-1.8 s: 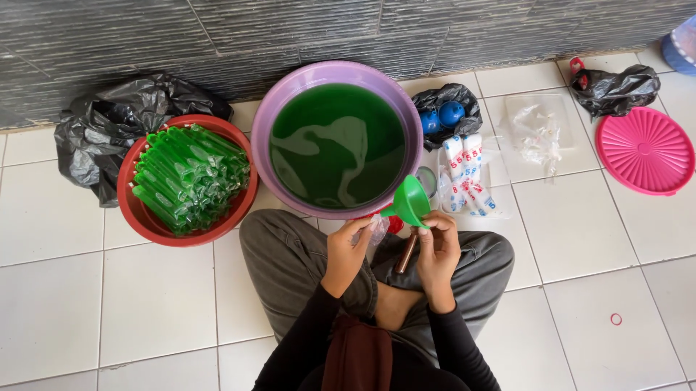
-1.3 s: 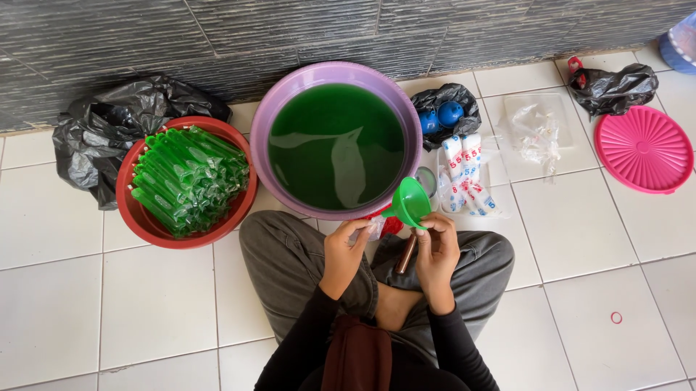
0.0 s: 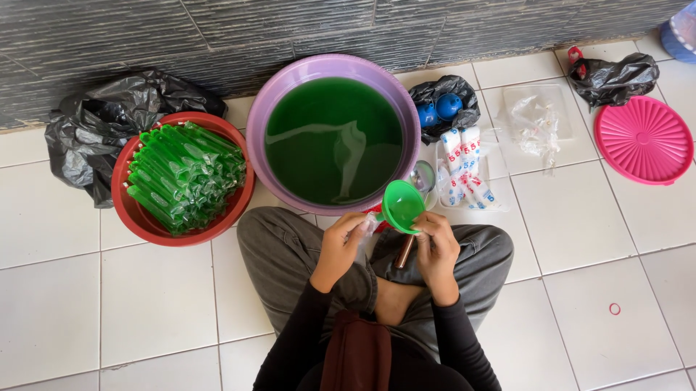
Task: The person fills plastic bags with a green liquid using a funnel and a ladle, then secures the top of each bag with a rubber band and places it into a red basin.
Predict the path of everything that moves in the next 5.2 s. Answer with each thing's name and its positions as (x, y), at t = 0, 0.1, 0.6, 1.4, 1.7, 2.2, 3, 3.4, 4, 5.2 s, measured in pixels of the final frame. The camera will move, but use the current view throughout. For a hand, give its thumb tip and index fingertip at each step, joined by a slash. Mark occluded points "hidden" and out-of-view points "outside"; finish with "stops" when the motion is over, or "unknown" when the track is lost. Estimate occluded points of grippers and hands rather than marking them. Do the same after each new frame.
green plastic funnel: (401, 207) (400, 208) (401, 211) (397, 221) (397, 218) (390, 218) (351, 224) (335, 221) (325, 212) (343, 169)
metal ladle with brown handle: (415, 216) (415, 216) (415, 216) (415, 216) (415, 216) (415, 216) (418, 213) (448, 212) (366, 136) (391, 172)
narrow clear plastic bag: (367, 227) (366, 228) (372, 232) (366, 242) (359, 245) (365, 237) hidden hidden hidden hidden
left hand: (366, 221)/(373, 218) (370, 223)/(377, 220) (371, 224)/(376, 222) (375, 221)/(379, 224) (366, 219)/(372, 223) (383, 232)/(380, 222) (354, 228)/(336, 203) (337, 235)/(323, 208) (329, 219)/(311, 191) (352, 182)/(322, 152)
right hand: (417, 225)/(414, 227) (418, 225)/(416, 226) (417, 230)/(413, 231) (413, 237)/(409, 238) (415, 233)/(412, 235) (411, 232)/(406, 233) (403, 234)/(418, 236) (425, 245)/(440, 245) (379, 169)/(382, 153) (426, 190)/(417, 181)

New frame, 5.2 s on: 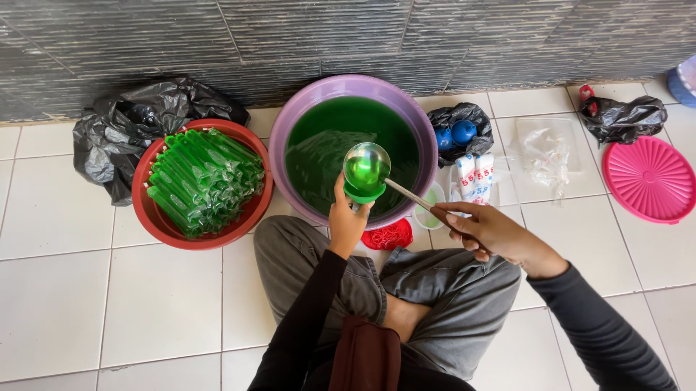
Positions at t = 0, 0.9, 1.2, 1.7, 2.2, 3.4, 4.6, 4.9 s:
green plastic funnel: (363, 190) (360, 194) (354, 189) (328, 182) (316, 188) (364, 184) (361, 174) (347, 178)
metal ladle with brown handle: (415, 199) (408, 215) (441, 194) (410, 189) (383, 209) (426, 191) (436, 189) (408, 197)
narrow clear plastic bag: hidden (356, 233) (355, 231) (347, 222) (332, 220) (346, 236) (364, 223) (358, 225)
left hand: (371, 203)/(344, 172) (367, 205)/(343, 169) (362, 203)/(338, 162) (346, 194)/(309, 159) (333, 196)/(294, 165) (372, 203)/(351, 163) (374, 195)/(347, 150) (363, 196)/(332, 157)
right hand: (448, 218)/(437, 208) (432, 271)/(437, 248) (445, 250)/(455, 227) (413, 233)/(418, 209) (401, 249)/(398, 228) (471, 231)/(451, 207) (473, 241)/(459, 213) (427, 236)/(426, 218)

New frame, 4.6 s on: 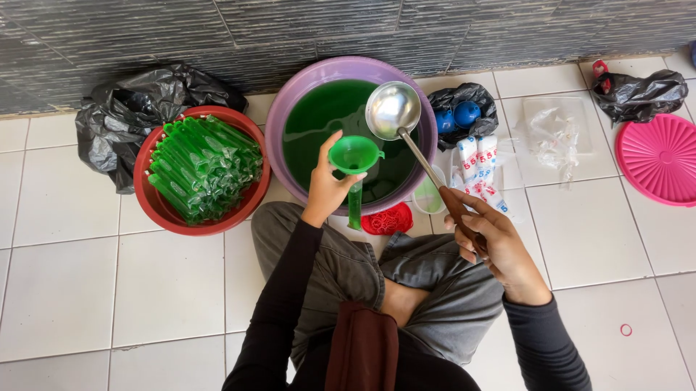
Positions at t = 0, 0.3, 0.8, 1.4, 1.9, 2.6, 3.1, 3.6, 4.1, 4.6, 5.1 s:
green plastic funnel: (353, 155) (339, 160) (364, 174) (404, 190) (444, 196) (429, 179) stops
metal ladle with brown handle: (426, 168) (404, 178) (449, 194) (432, 210) (426, 219) stops
narrow clear plastic bag: (355, 204) (349, 206) (357, 212) (388, 205) (411, 200) (409, 199) (396, 206) (389, 219) (383, 218) (384, 215) (375, 219)
left hand: (364, 175)/(336, 130) (354, 177)/(321, 137) (369, 182)/(346, 143) (398, 195)/(397, 162) (423, 201)/(421, 171) (414, 195)/(419, 189) (407, 192)/(410, 168) (404, 212)/(396, 209) (394, 214)/(387, 219) (394, 213)/(388, 219) (386, 219)/(380, 223)
right hand: (463, 219)/(450, 192) (422, 218)/(421, 200) (435, 236)/(452, 220) (439, 228)/(448, 220) (463, 190)/(459, 191) (430, 195)/(431, 187) (403, 196)/(405, 192) (393, 198)/(393, 197) (415, 216)/(412, 216) (403, 215)/(401, 219) (402, 219)/(406, 217)

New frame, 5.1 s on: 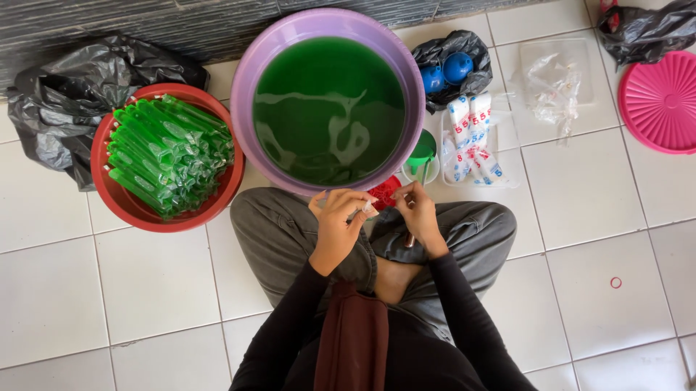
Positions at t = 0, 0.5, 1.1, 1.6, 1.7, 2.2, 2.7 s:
narrow clear plastic bag: (367, 211) (377, 223) (377, 205) (458, 348) (394, 353) (432, 321) (508, 265)
red rubber band: (393, 199) (391, 207) (432, 197) (414, 245) (452, 215) (442, 230) (433, 243)
left hand: (379, 211)/(373, 215) (386, 216)/(379, 218) (386, 187)/(379, 192) (456, 286)/(434, 282) (427, 262)/(410, 264) (452, 279)/(423, 270) (458, 243)/(434, 250)
right hand: (396, 197)/(400, 195) (404, 211)/(401, 205) (492, 216)/(495, 217) (430, 231)/(422, 229) (500, 207)/(482, 215) (445, 227)/(423, 241) (399, 252)/(376, 261)

